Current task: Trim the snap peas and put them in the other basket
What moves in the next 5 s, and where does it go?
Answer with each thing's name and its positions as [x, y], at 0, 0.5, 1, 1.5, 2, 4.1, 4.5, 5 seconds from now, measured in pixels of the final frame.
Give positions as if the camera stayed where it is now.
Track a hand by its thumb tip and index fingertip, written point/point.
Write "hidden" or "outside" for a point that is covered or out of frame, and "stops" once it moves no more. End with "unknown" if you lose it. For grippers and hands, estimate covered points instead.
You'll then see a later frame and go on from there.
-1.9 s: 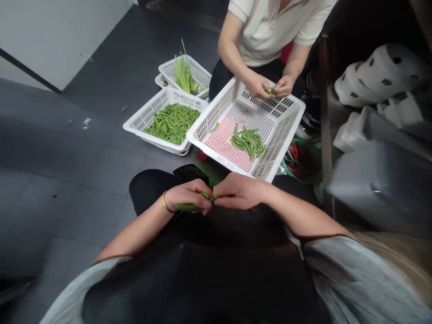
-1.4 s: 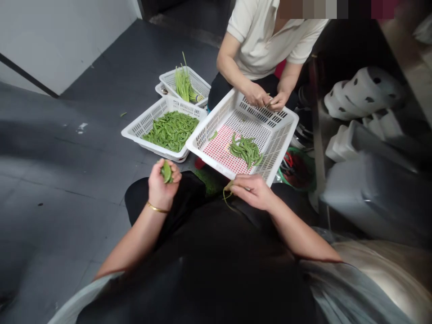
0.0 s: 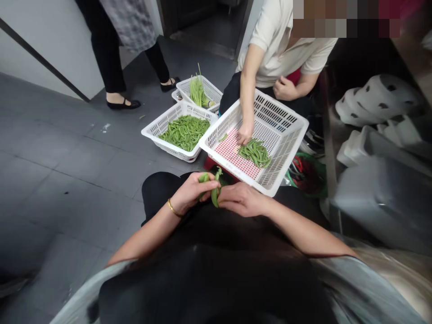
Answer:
handful of snap peas: [210, 187] [205, 191] [178, 163] [197, 168] [203, 181] hidden hidden hidden
left hand: [217, 181]/[215, 185] [216, 190]/[219, 191] [183, 156]/[186, 159] [209, 164]/[204, 167] [221, 176]/[218, 178] [188, 120]/[184, 120] [216, 166]/[216, 170] [217, 191]/[219, 196]
right hand: [221, 202]/[221, 206] [224, 187]/[224, 183] [233, 191]/[232, 191] [249, 151]/[252, 151] [262, 149]/[263, 152] [249, 147]/[253, 150] [238, 157]/[241, 158] [221, 185]/[223, 188]

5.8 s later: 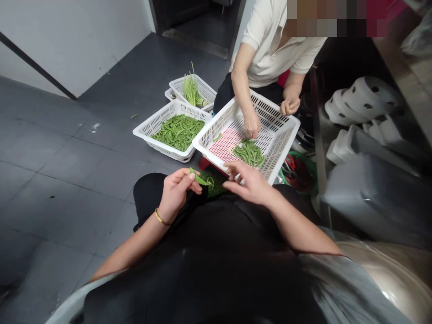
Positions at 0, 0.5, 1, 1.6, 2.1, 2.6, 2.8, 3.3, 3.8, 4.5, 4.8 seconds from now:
handful of snap peas: [199, 178] [203, 179] [193, 164] [207, 172] [197, 198] [196, 179] [171, 164] [191, 162] [212, 158] [209, 182] [211, 184]
left hand: [195, 175]/[199, 175] [207, 181]/[207, 186] [197, 165]/[196, 167] [210, 168]/[211, 177] [203, 190]/[201, 200] [202, 177]/[204, 183] [177, 156]/[180, 162] [206, 164]/[206, 165] [222, 143]/[225, 154] [219, 179]/[220, 185] [219, 177]/[217, 183]
right hand: [225, 183]/[225, 177] [216, 179]/[216, 185] [234, 149]/[238, 148] [218, 181]/[219, 182] [231, 173]/[229, 165] [222, 178]/[220, 187] [232, 183]/[229, 178] [241, 146]/[245, 149] [226, 159]/[230, 162] [222, 164]/[221, 167] [220, 170]/[225, 175]

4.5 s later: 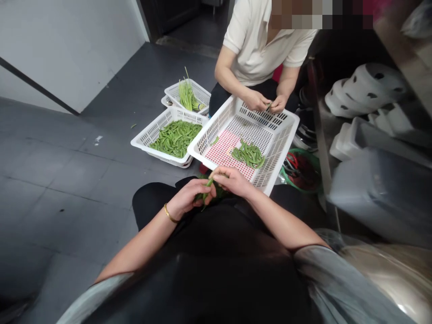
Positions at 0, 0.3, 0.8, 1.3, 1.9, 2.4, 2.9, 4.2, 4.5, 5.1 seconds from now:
handful of snap peas: [204, 193] [205, 194] [184, 179] [202, 191] [170, 184] [197, 182] [200, 190] [199, 199] [164, 177] [192, 175]
left hand: [213, 189]/[215, 194] [213, 187]/[212, 193] [192, 174]/[187, 177] [209, 192]/[204, 194] [172, 178]/[173, 179] [207, 181]/[205, 184] [210, 194]/[208, 193] [211, 202]/[206, 204] [172, 172]/[172, 174] [201, 172]/[198, 183]
right hand: [216, 173]/[215, 176] [214, 179]/[220, 184] [230, 175]/[233, 176] [206, 178]/[207, 184] [221, 178]/[215, 181] [212, 182]/[212, 181] [216, 197]/[224, 205] [211, 193]/[213, 199] [225, 200]/[219, 192] [250, 154]/[252, 156]

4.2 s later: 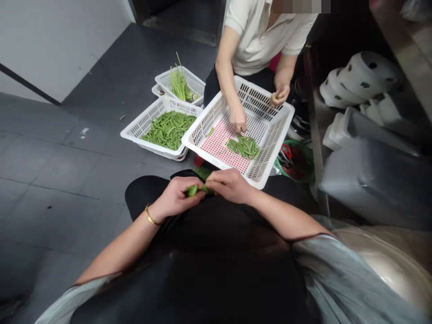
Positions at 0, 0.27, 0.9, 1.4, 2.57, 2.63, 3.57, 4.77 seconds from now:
handful of snap peas: [194, 190] [156, 169] [186, 166] [184, 169] [196, 186] [196, 187] [172, 166] [174, 172]
left hand: [206, 193]/[201, 195] [164, 163]/[165, 165] [196, 163]/[192, 174] [197, 169]/[198, 175] [204, 185]/[209, 188] [206, 186]/[209, 190] [190, 163]/[188, 165] [186, 169]/[185, 170]
right hand: [206, 183]/[208, 190] [221, 191]/[214, 183] [245, 145]/[246, 147] [235, 142]/[239, 149] [219, 175]/[218, 167] [214, 184]/[211, 178] unknown

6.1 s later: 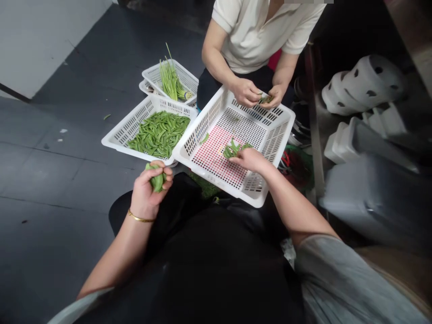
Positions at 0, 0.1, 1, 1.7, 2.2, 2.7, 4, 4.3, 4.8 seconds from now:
handful of snap peas: [157, 178] [164, 180] [185, 226] [154, 209] [165, 207] [153, 197] [157, 207] [166, 207] [164, 228]
left hand: [163, 169]/[161, 167] [172, 173]/[172, 166] [200, 223]/[202, 222] [172, 204]/[171, 194] [173, 195]/[169, 202] [164, 195]/[161, 198] [169, 202]/[168, 203] [181, 210]/[182, 208] [181, 231]/[180, 223]
right hand: [227, 164]/[237, 168] [225, 155]/[234, 159] [198, 213]/[204, 216] [200, 213]/[205, 214] [212, 217]/[211, 218] [233, 166]/[237, 164] [232, 195]/[236, 198] [200, 212]/[203, 210] [211, 223]/[220, 225]

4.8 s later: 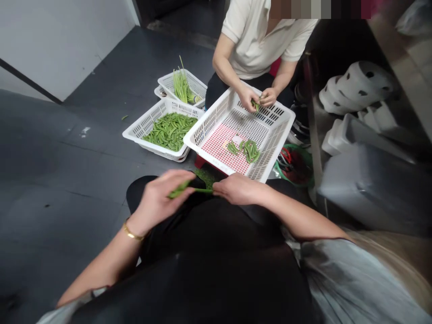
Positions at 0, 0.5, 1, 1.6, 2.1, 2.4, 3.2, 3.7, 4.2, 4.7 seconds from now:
handful of snap peas: [178, 191] [154, 167] [167, 172] [185, 179] [190, 193] [183, 181] [177, 182] [163, 173] [177, 178] [146, 121]
single snap pea pod: hidden hidden hidden [223, 159] [201, 204] [198, 178] hidden hidden hidden hidden
left hand: [192, 190]/[191, 185] [154, 155]/[157, 158] [176, 170]/[175, 164] [201, 174]/[200, 171] [205, 192]/[206, 191] [194, 172]/[192, 173] [198, 186]/[196, 176] [165, 160]/[164, 162] [188, 171]/[186, 171] [160, 123]/[150, 119]
right hand: [216, 194]/[223, 197] [220, 195]/[220, 195] [235, 158]/[236, 156] [229, 169]/[229, 170] [205, 183]/[208, 186] [225, 169]/[226, 175] [208, 184]/[216, 191] [238, 155]/[244, 155] [249, 147]/[250, 148] unknown

